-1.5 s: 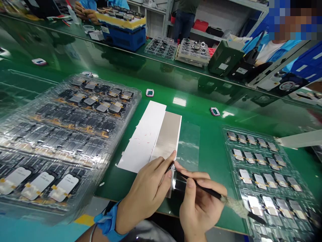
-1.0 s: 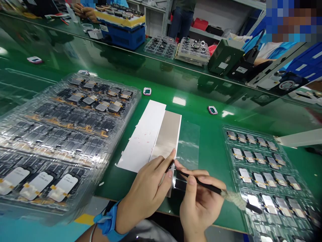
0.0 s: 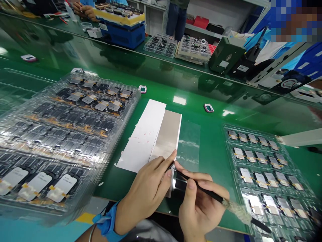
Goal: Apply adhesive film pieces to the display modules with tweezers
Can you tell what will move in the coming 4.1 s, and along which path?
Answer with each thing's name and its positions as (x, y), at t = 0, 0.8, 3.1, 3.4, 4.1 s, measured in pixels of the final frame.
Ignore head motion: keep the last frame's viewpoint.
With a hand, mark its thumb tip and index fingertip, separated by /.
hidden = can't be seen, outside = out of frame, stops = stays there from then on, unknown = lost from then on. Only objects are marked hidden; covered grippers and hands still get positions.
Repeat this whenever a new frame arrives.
black tweezers with taped grip: (216, 197) (217, 197) hidden (209, 191) (216, 175)
display module with flex cable: (89, 99) (89, 99) (81, 98) (40, 86) (172, 184)
left hand: (169, 170)/(179, 150) (169, 171)/(180, 153) (98, 95)/(97, 92) (90, 95)/(88, 96) (173, 184)/(179, 187)

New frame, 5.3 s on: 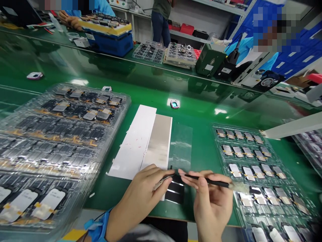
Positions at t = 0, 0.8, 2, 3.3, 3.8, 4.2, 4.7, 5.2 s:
black tweezers with taped grip: (214, 182) (205, 189) (203, 191) hidden hidden hidden (211, 188) (209, 171)
display module with flex cable: (163, 181) (161, 171) (161, 171) outside outside outside outside hidden
display module with flex cable: (61, 106) (61, 106) (61, 106) (61, 106) (61, 106) (65, 107) (74, 156) (166, 191)
left hand: (169, 178)/(177, 173) (164, 175)/(171, 153) (163, 175)/(170, 153) outside (27, 112)/(31, 112) (69, 100)/(66, 97) (85, 159)/(81, 160) (169, 191)/(172, 194)
right hand: (201, 176)/(209, 179) (185, 178)/(193, 184) (181, 180)/(189, 184) unknown

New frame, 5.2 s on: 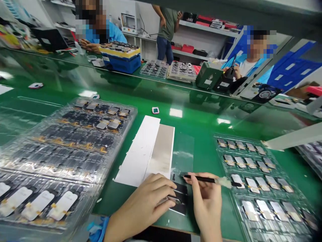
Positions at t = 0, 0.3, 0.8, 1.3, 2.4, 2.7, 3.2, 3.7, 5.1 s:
black tweezers with taped grip: (210, 180) (202, 177) (201, 177) (214, 183) (203, 198) (203, 199) (202, 202) (203, 201) hidden
display module with flex cable: (169, 199) (168, 197) (167, 194) (166, 191) (163, 180) (163, 180) (163, 180) (163, 182) (4, 154)
left hand: (172, 199)/(175, 202) (172, 197)/(178, 195) (173, 198)/(180, 193) (167, 190)/(172, 191) (163, 184)/(172, 164) (162, 183)/(172, 163) (163, 184)/(173, 164) (164, 182)/(174, 164) (17, 146)/(21, 142)
right hand: (193, 178)/(198, 176) (187, 177)/(190, 174) (186, 177)/(191, 175) (197, 181)/(202, 180) (181, 186)/(189, 191) (180, 186)/(188, 191) (179, 187)/(186, 192) (183, 188)/(190, 193) unknown

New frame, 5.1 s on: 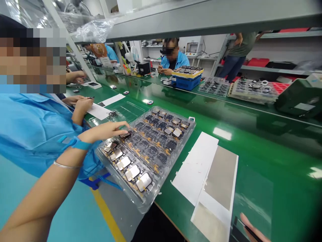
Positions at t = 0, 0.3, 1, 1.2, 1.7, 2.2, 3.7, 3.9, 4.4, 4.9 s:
display module with flex cable: (169, 130) (169, 130) (170, 124) (177, 160) hidden hidden (232, 219) stops
left hand: (130, 131)/(130, 129) (162, 125)/(160, 124) (176, 126)/(174, 125) (190, 165)/(189, 165) outside outside (236, 226)/(247, 204) (235, 226)/(247, 203) (234, 223)/(245, 201) (232, 221)/(245, 203)

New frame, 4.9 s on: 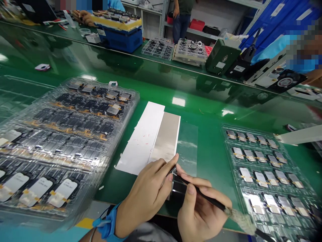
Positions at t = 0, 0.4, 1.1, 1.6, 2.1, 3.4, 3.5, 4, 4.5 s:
black tweezers with taped grip: (220, 206) (219, 206) (219, 208) (195, 185) (197, 186) (210, 171) (208, 171) (208, 170) (225, 194)
display module with flex cable: (171, 171) (170, 171) (171, 173) (63, 166) (85, 157) (88, 154) stops
display module with flex cable: (114, 110) (114, 110) (114, 110) (114, 110) (114, 110) hidden hidden hidden (171, 177)
left hand: (171, 174)/(180, 154) (171, 177)/(180, 156) (169, 174)/(181, 155) (71, 171)/(70, 174) (90, 144)/(94, 135) (177, 186)/(180, 185) (176, 186)/(179, 184) (175, 186)/(179, 185) (171, 176)/(177, 178)
right hand: (190, 184)/(205, 192) (189, 185)/(202, 192) (187, 185)/(199, 193) (190, 181)/(187, 176) (189, 181)/(187, 175) (191, 169)/(196, 168) (190, 169)/(195, 168) (190, 167)/(195, 167) (204, 185)/(213, 189)

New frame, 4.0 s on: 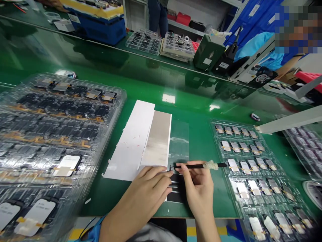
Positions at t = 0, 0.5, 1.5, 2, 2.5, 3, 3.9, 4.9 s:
black tweezers with taped grip: (200, 166) (218, 190) (212, 193) (211, 191) (212, 193) stops
display module with flex cable: hidden (165, 178) (165, 172) stops
left hand: (169, 186)/(173, 184) (165, 178)/(171, 178) (168, 179)/(176, 158) (166, 177)/(173, 155) (166, 174)/(175, 153) stops
right hand: (183, 166)/(188, 164) (198, 183)/(206, 187) (190, 180)/(198, 187) (189, 179)/(197, 186) stops

